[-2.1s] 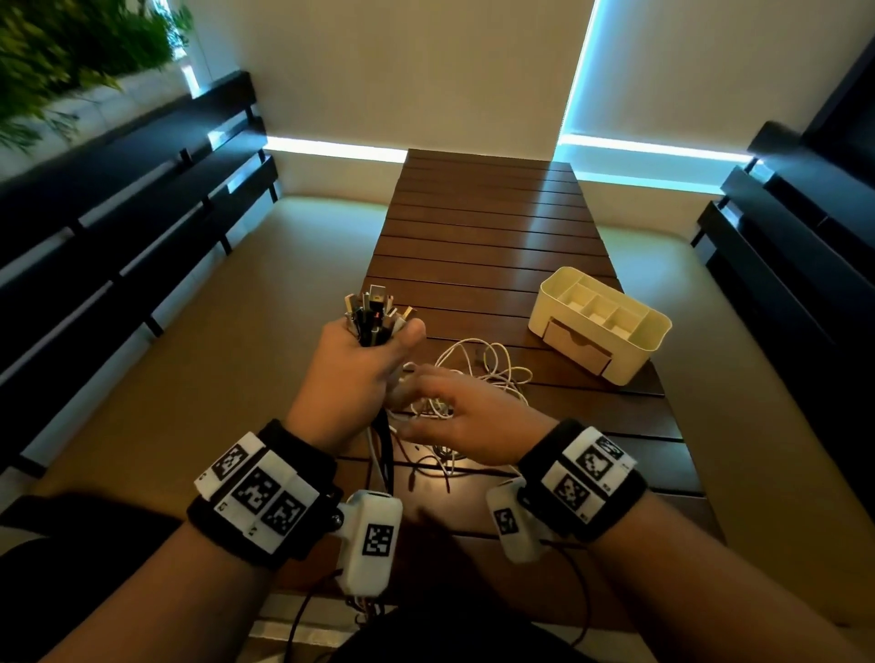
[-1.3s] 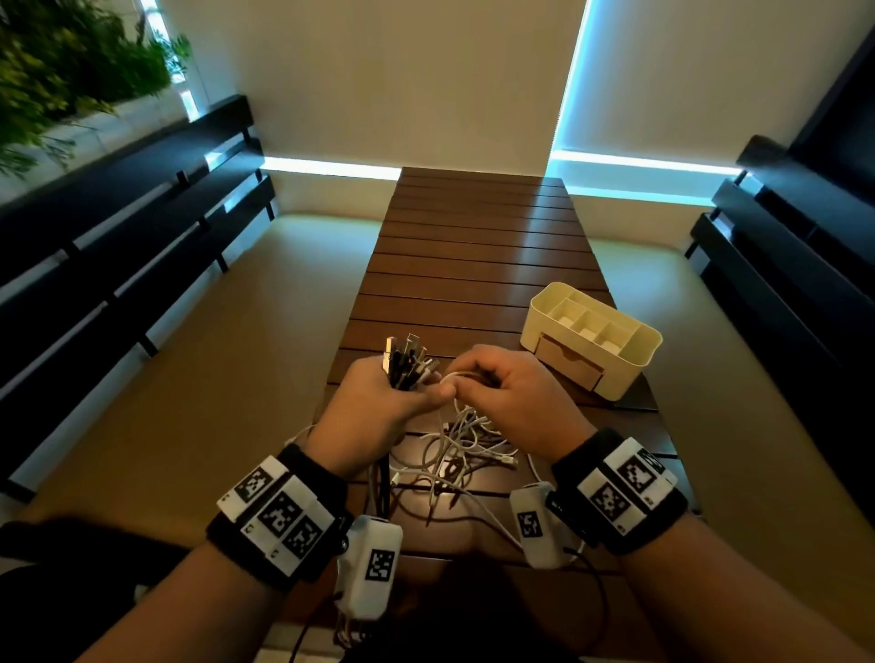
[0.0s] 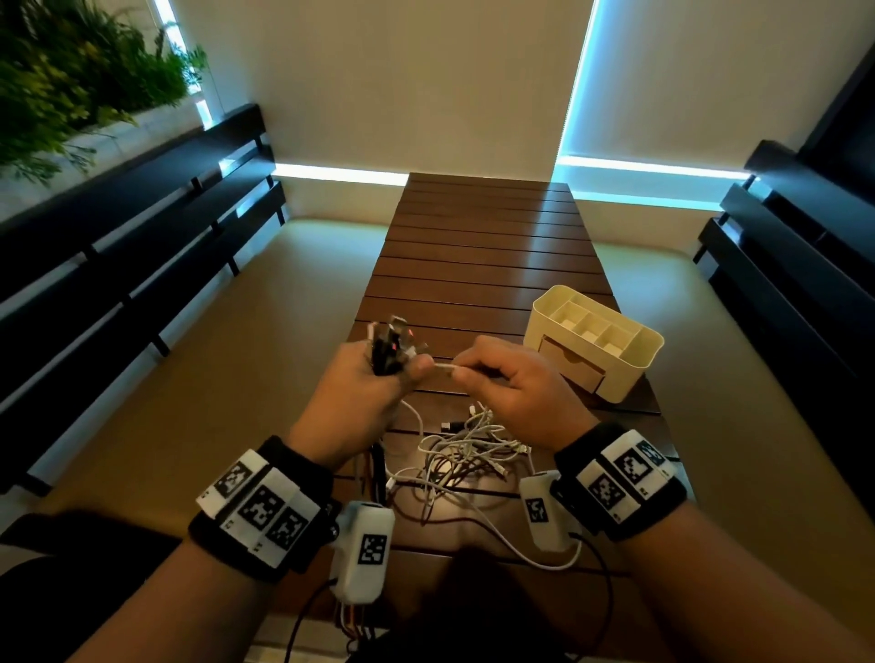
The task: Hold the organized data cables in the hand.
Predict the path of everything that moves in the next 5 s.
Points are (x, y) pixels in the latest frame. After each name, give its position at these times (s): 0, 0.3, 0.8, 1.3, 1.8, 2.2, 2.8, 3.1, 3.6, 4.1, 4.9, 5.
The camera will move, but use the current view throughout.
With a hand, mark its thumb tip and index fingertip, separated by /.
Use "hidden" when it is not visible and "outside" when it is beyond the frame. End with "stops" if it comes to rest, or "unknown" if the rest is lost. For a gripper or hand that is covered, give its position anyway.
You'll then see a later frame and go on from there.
bundle of black and white data cables: (390, 353) (354, 358) (416, 373) (329, 351) (329, 338) (347, 334) (374, 349) (405, 370) (335, 362) (356, 350) (345, 364) (343, 364)
white data cable: (444, 365) (439, 384) (443, 368) (431, 344) (432, 350) (462, 374) (438, 378) (436, 361) (423, 334) (409, 346) (421, 563) (415, 575)
left hand: (436, 357)/(411, 383) (385, 367)/(389, 373) (448, 379)/(436, 398) (365, 356)/(363, 375) (363, 333)/(371, 337) (379, 326)/(381, 312) (404, 350)/(400, 367) (435, 376)/(420, 400) (364, 362)/(362, 383) (389, 354)/(383, 371) (376, 369)/(384, 369) (375, 368)/(381, 371)
right hand: (456, 372)/(448, 375) (483, 363)/(474, 362) (443, 372)/(435, 372) (496, 348)/(488, 362) (479, 360)/(464, 358) (487, 377)/(485, 385) (463, 361)/(454, 367) (445, 354)/(435, 360) (457, 344)/(446, 353) (437, 340)/(425, 342) (423, 532)/(423, 551) (415, 553)/(415, 574)

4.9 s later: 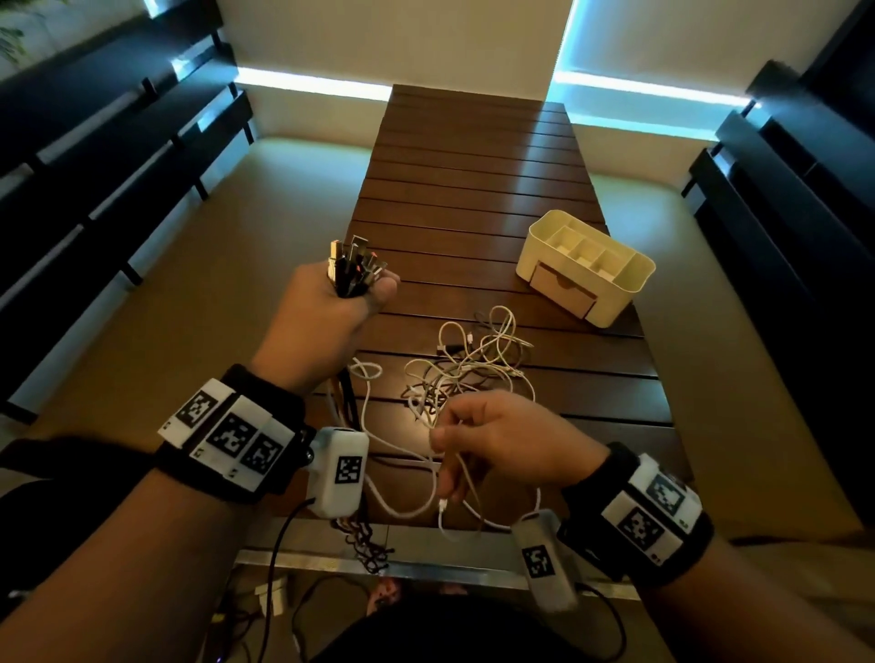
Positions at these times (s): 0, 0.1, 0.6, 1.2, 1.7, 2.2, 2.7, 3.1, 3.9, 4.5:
bundle of black and white data cables: (353, 273) (350, 274) (370, 292) (316, 297) (302, 289) (310, 281) (310, 277) (298, 279) (338, 292) (338, 291)
white data cable: (435, 458) (431, 467) (433, 486) (459, 501) (448, 455) (450, 474) (446, 458) (414, 484) (420, 484) (420, 477)
left hand: (385, 279)/(392, 280) (384, 278)/(389, 282) (410, 294)/(409, 312) (357, 278)/(376, 299) (345, 279)/(359, 299) (352, 270)/(366, 292) (352, 269)/(365, 288) (339, 268)/(353, 289) (375, 284)/(387, 304) (375, 283)/(387, 303)
right hand: (435, 432)/(435, 449) (429, 449)/(430, 467) (432, 408)/(436, 384) (371, 482)/(372, 486) (459, 470)/(468, 446) (461, 508)/(464, 512) (454, 463)/(461, 459) (538, 399)/(556, 407) (469, 438)/(464, 431) (473, 343)/(463, 341)

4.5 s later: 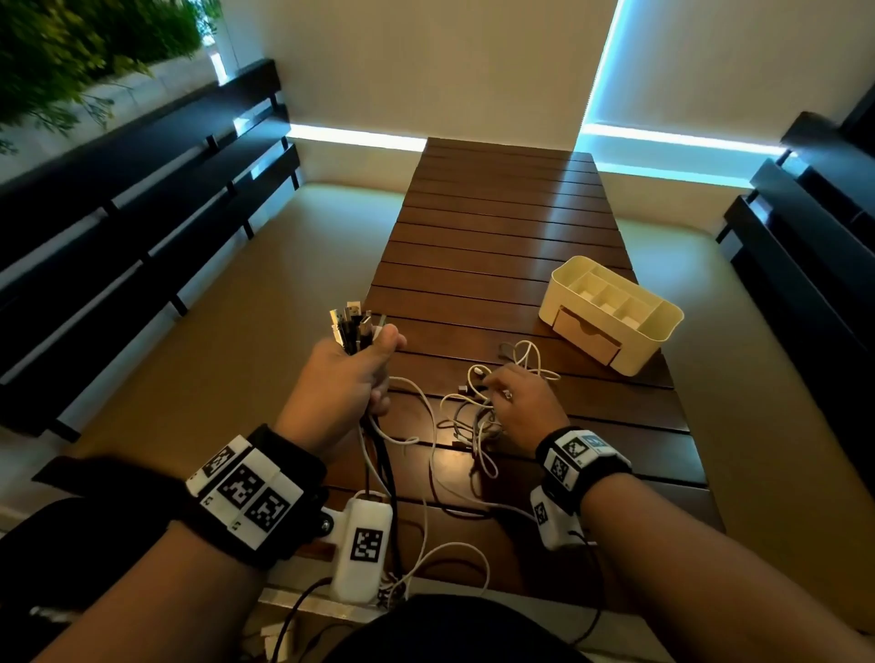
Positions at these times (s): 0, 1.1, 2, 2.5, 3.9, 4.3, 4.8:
bundle of black and white data cables: (355, 334) (373, 313) (380, 321) (387, 329) (341, 308) (369, 327) (398, 340)
white data cable: (425, 526) (418, 456) (444, 535) (443, 533) (439, 536) (410, 519) (415, 515)
dark data cable: (472, 417) (469, 364) (490, 273) (401, 290) (385, 359) (405, 343) (401, 320)
left hand: (391, 327)/(402, 346) (407, 309)/(409, 325) (415, 314)/(409, 335) (426, 318)/(436, 354) (368, 286)/(385, 320) (418, 339)/(391, 346) (436, 352)/(427, 368)
right hand: (490, 387)/(480, 384) (478, 385)/(473, 375) (499, 309)/(499, 295) (439, 351)/(438, 342) (440, 397)/(436, 409) (463, 355)/(460, 363) (453, 333)/(450, 330)

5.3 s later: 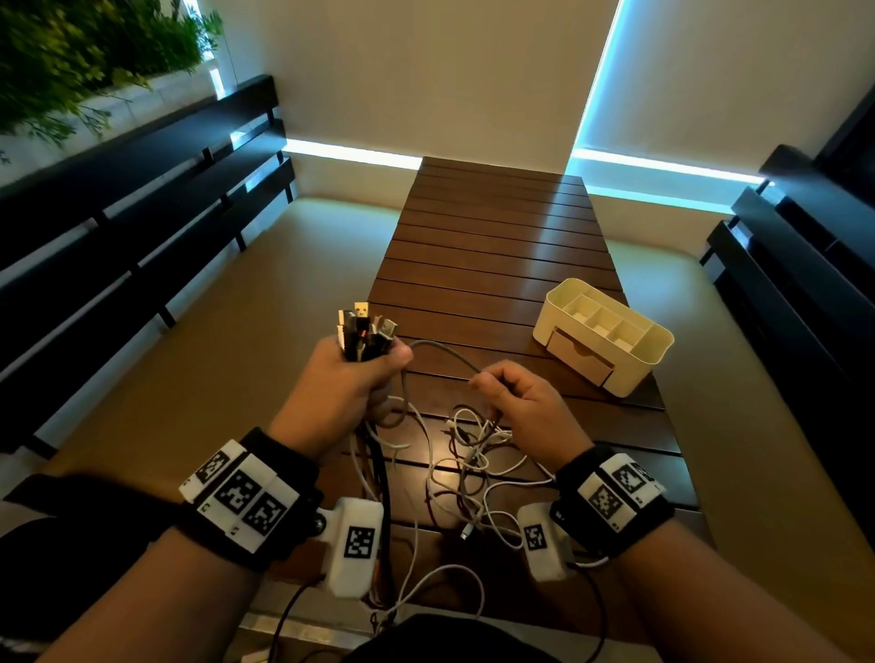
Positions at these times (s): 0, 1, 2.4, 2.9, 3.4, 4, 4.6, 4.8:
bundle of black and white data cables: (364, 339) (333, 348) (406, 359) (367, 349) (403, 359) (396, 351) (327, 328) (321, 325)
dark data cable: (448, 350) (429, 347) (451, 387) (446, 363) (444, 374) (444, 365) (429, 318) (444, 356)
left hand: (402, 353)/(402, 363) (362, 353)/(367, 360) (442, 379)/(438, 377) (408, 358)/(395, 373) (441, 372)/(421, 389) (430, 360)/(427, 355) (372, 328)/(354, 349) (365, 322)/(365, 318)
right hand: (478, 377)/(470, 387) (490, 373)/(480, 377) (455, 388)/(448, 393) (480, 377)/(471, 385) (452, 372)/(445, 379) (456, 363)/(450, 370) (493, 346)/(484, 355) (477, 344)/(472, 349)

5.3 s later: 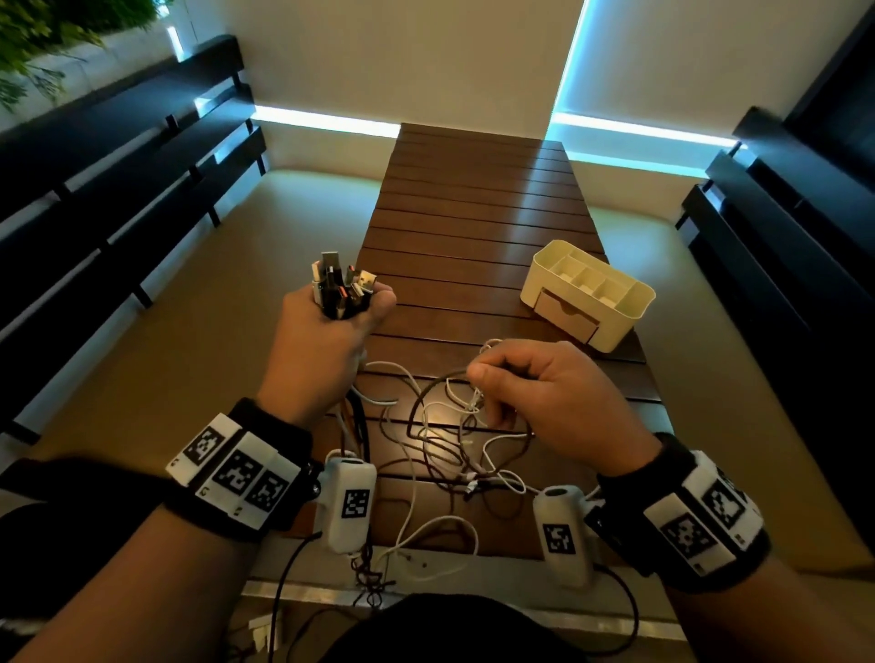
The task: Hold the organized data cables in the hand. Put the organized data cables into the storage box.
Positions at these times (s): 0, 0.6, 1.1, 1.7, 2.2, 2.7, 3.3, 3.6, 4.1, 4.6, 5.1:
bundle of black and white data cables: (342, 294) (363, 303) (304, 276) (354, 332) (369, 313) (381, 308) (406, 297) (412, 291) (419, 297) (388, 296) (366, 293)
white data cable: (412, 503) (430, 542) hidden hidden hidden hidden hidden hidden hidden hidden hidden
dark data cable: (440, 380) (437, 481) (422, 490) hidden hidden hidden hidden hidden hidden hidden hidden
white data cable: (472, 410) (472, 410) (472, 410) (472, 410) (509, 386) (520, 377) (572, 279) (561, 247) (555, 209) (472, 224) (470, 238)
left hand: (390, 290)/(388, 295) (412, 310)/(417, 312) (361, 261)/(365, 277) (404, 334)/(379, 352) (412, 320)/(401, 332) (422, 313)/(414, 324) (445, 302)/(438, 313) (455, 297)/(438, 311) (459, 298)/(459, 315) (429, 288)/(420, 311) (402, 276)/(413, 300)
right hand: (475, 367)/(467, 384) (470, 436)/(462, 384) (403, 530)/(405, 525) (480, 413)/(476, 416) (526, 387)/(517, 388) (526, 390)/(530, 389) (546, 267)/(532, 257) (498, 298)/(484, 277) (459, 313)/(453, 312) (430, 346)/(426, 331) (437, 347)/(442, 370)

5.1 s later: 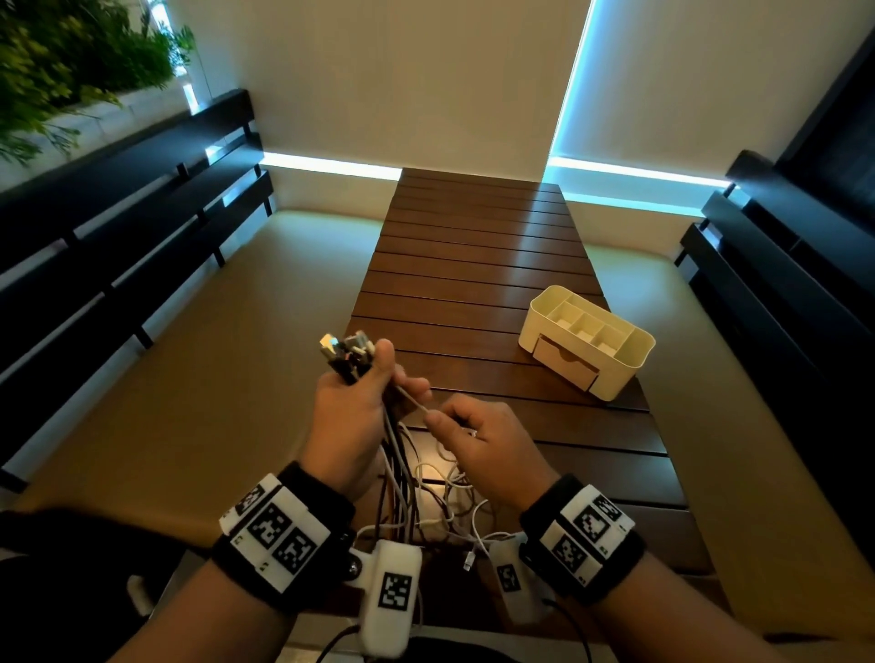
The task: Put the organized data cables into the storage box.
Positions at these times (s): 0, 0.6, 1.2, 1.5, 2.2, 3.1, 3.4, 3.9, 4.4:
bundle of black and white data cables: (351, 360) (334, 354) (372, 367) (383, 387) (428, 391) (410, 369) (409, 389) (356, 353) (344, 333)
white data cable: (414, 401) (419, 415) (435, 379) (444, 391) (469, 401) (454, 418) (451, 412) (433, 372) (423, 360)
left hand: (389, 342)/(400, 365) (383, 353)/(369, 371) (414, 387)/(407, 399) (413, 405)/(405, 418) (465, 405)/(446, 427) (468, 386)/(435, 380) (451, 413)/(435, 420) (409, 360)/(396, 382) (386, 339)/(386, 342)
right hand: (426, 413)/(431, 436) (443, 401)/(446, 415) (460, 384)/(458, 394) (471, 397)/(464, 407) (461, 394)/(459, 406) (451, 413)/(455, 419) (451, 401)/(450, 408) (456, 375)/(449, 392) (453, 372)/(456, 395)

